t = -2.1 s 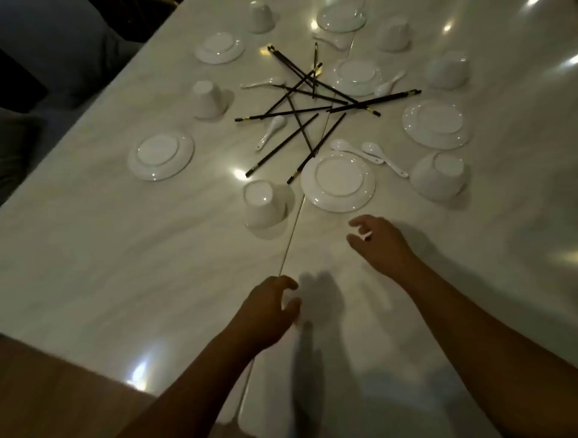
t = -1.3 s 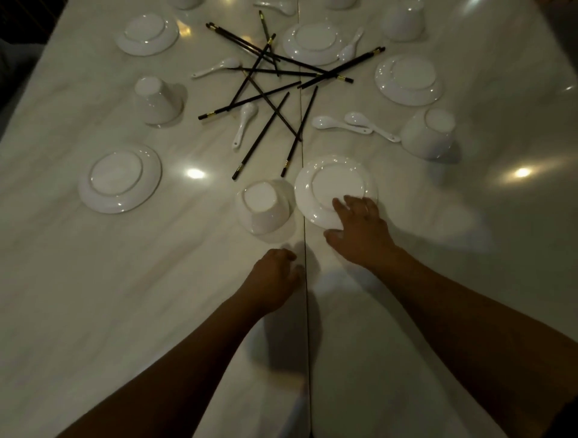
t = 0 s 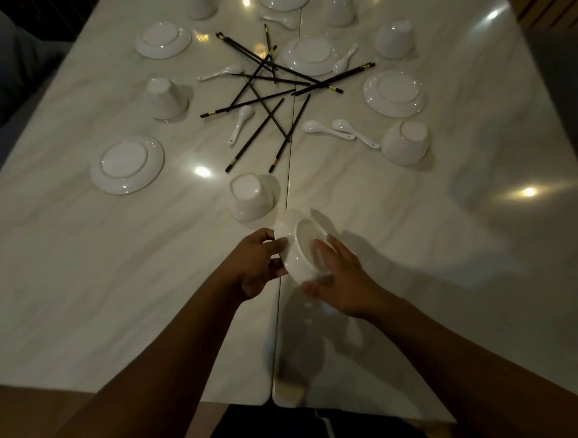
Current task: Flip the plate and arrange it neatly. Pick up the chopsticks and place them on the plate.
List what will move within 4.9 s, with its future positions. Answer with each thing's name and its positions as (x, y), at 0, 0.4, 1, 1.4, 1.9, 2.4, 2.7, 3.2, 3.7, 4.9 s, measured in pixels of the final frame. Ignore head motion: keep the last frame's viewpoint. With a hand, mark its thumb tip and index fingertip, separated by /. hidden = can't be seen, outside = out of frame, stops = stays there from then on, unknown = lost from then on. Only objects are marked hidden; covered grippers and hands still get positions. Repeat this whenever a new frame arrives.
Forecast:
white plate with red lettering: (303, 247) (295, 274) (278, 318) (278, 293) (282, 281) stops
black chopstick with gold band: (255, 135) (255, 135) (255, 135) (255, 135) (255, 135) (255, 135) (255, 135) (255, 135) (250, 137) (275, 280)
black chopstick with gold band: (290, 133) (290, 133) (290, 133) (290, 133) (290, 133) (290, 133) (290, 133) (290, 133) (292, 151) (284, 288)
left hand: (287, 242)/(287, 242) (253, 239)/(263, 252) (238, 301)/(245, 298) (238, 285)/(243, 283) (238, 275)/(246, 270) (237, 271)/(241, 269) (214, 232)/(219, 236) (223, 164)/(225, 163) (228, 159)/(227, 163) (265, 331)/(267, 337)
right hand: (299, 285)/(315, 236) (325, 266)/(326, 239) (316, 304)/(309, 294) (313, 273)/(316, 264) (318, 264)/(319, 262) (312, 261)/(314, 261) (322, 221)/(323, 223) (271, 154)/(279, 164) (286, 171)/(288, 179) (276, 333)/(283, 327)

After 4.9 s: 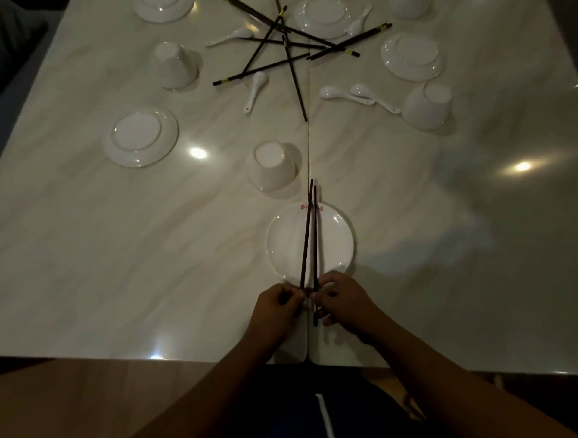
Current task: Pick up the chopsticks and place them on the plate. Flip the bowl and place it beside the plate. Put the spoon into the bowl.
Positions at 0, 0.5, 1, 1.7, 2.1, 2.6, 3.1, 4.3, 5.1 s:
black chopstick with gold band: (306, 246) (309, 249) (305, 234) stops
black chopstick with gold band: (315, 253) (313, 249) (311, 238) stops
small white bowl: (271, 164) (271, 164) (271, 164) (274, 160) (266, 153) (260, 180) (253, 188) stops
white ceramic spoon: (345, 95) (345, 95) (345, 95) (345, 95) (345, 95) (345, 95) (345, 95) (338, 104) (253, 198)
left hand: (301, 294)/(303, 300) (309, 297)/(303, 305) (302, 295)/(301, 299) (291, 174)/(281, 139) (258, 126)/(260, 132) (229, 163)/(235, 179) (226, 174)/(231, 184) (308, 146)/(304, 124) (217, 199)/(218, 185)
right hand: (311, 296)/(317, 290) (313, 291)/(314, 290) (318, 287)/(324, 288) (326, 175)/(332, 164) (308, 136)/(311, 141) (283, 151)/(273, 166) (273, 160)/(267, 176) (345, 101)/(343, 101) (250, 191)/(253, 192)

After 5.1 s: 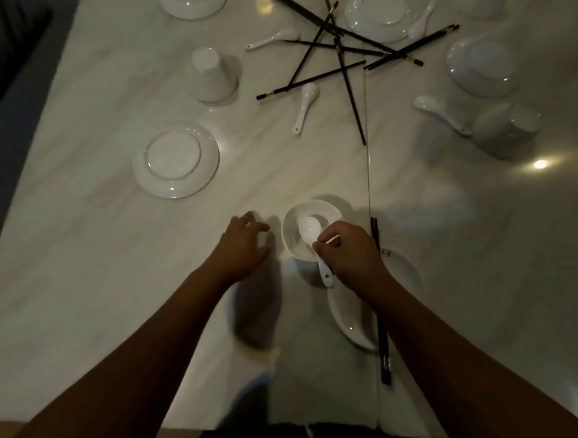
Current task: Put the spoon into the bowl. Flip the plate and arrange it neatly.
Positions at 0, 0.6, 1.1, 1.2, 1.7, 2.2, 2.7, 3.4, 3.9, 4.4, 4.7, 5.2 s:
white plate with red lettering: (176, 161) (176, 161) (176, 161) (176, 161) (176, 161) (176, 161) (176, 161) (176, 161) (176, 161) (172, 160) (167, 167) (137, 159)
left hand: (271, 243)/(268, 224) (262, 259)/(264, 238) (260, 278)/(260, 243) (262, 284)/(261, 251) (215, 345)/(211, 310) (23, 342)/(41, 314) outside (49, 236)/(78, 224) (101, 194)/(125, 187) (170, 136)/(192, 124) (171, 129)/(191, 135) (148, 128)/(145, 136)
right hand: (315, 241)/(319, 242) (317, 235)/(322, 236) (312, 242)/(315, 243) (311, 250)/(315, 251) (230, 330)/(230, 315) (85, 325)/(95, 314) (4, 375)/(25, 358) (73, 262)/(95, 259) (114, 232)/(144, 232) (147, 175)/(180, 187) (146, 174)/(178, 196) (82, 146)/(151, 167)

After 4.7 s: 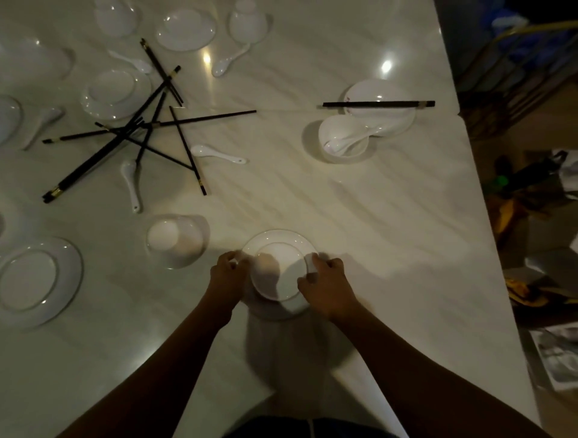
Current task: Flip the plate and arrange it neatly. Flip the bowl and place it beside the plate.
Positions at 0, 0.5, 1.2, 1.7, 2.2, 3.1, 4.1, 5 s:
white plate with red lettering: (279, 274) (293, 272) (362, 297) (363, 367) (340, 320) (348, 313) stops
small white bowl: (174, 239) (174, 239) (174, 239) (174, 239) (174, 239) (174, 239) (174, 239) (194, 243)
left hand: (251, 255)/(242, 255) (267, 255)/(271, 265) (307, 314)/(308, 311) (343, 322)/(342, 316) (301, 318)/(305, 316) (312, 326)/(309, 337) (285, 303)/(275, 292) (200, 243)/(191, 213)
right hand: (299, 278)/(313, 254) (293, 315)/(308, 247) (392, 313)/(401, 289) (379, 327)/(363, 313) (387, 335)/(378, 323) (405, 308)/(396, 293) (372, 290)/(371, 271) (258, 249)/(267, 228)

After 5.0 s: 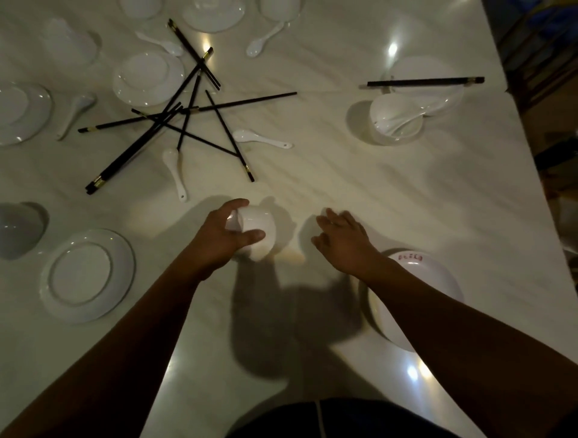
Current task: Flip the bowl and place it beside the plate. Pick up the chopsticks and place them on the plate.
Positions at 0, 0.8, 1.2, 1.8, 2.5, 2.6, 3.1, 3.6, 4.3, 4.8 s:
small white bowl: (252, 231) (350, 250) (346, 249) stops
black chopstick with gold band: (229, 135) (229, 135) (229, 135) (229, 135) (229, 135) (229, 137) (223, 145) (219, 157) (249, 166) (360, 228)
black chopstick with gold band: (135, 148) (135, 148) (135, 148) (135, 148) (135, 148) (135, 148) (135, 146) (139, 153) (187, 183) (321, 266)
left hand: (262, 231)/(248, 199) (332, 254)/(324, 248) (314, 239)/(320, 244) (294, 231)/(298, 239) (232, 204)/(233, 198) (221, 189)/(223, 185) (141, 149)/(137, 136) (136, 155)/(133, 152) (188, 187)/(194, 186) (321, 261)/(328, 262)
right hand: (314, 236)/(318, 214) (388, 226)/(367, 227) (385, 234)/(367, 231) (380, 217)/(370, 219) (232, 156)/(243, 149) (236, 157)/(241, 152) (237, 166)/(235, 165) (234, 186)/(230, 187) (255, 202)/(252, 200) (357, 279)/(355, 282)

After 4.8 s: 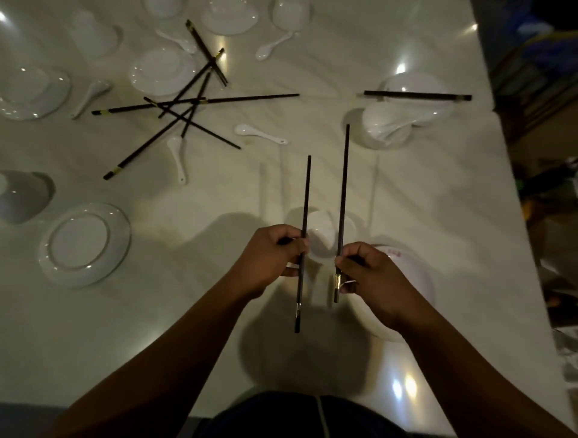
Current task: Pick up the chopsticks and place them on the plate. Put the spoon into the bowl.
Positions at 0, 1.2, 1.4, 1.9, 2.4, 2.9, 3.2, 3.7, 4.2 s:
black chopstick with gold band: (342, 213) (405, 300) (409, 301) (407, 301) (397, 306) stops
black chopstick with gold band: (303, 244) (399, 308) (399, 306) (400, 301) (393, 306) stops
white ceramic spoon: (259, 134) (259, 134) (259, 134) (259, 134) (259, 134) (259, 134) (259, 134) (284, 138) (333, 246)
left hand: (305, 241)/(311, 241) (399, 299)/(394, 298) (401, 298)/(394, 292) (397, 295)/(395, 284) (381, 264)/(375, 253) (242, 191)/(238, 187) (245, 205)/(242, 187) (246, 212)/(241, 188) (281, 268)/(275, 238)
right hand: (337, 260)/(334, 262) (405, 330)/(403, 329) (405, 326)/(399, 309) (407, 325)/(399, 311) (403, 275)/(397, 260) (285, 161)/(287, 154) (267, 142)/(269, 127) (284, 145)/(283, 150) (332, 264)/(330, 258)

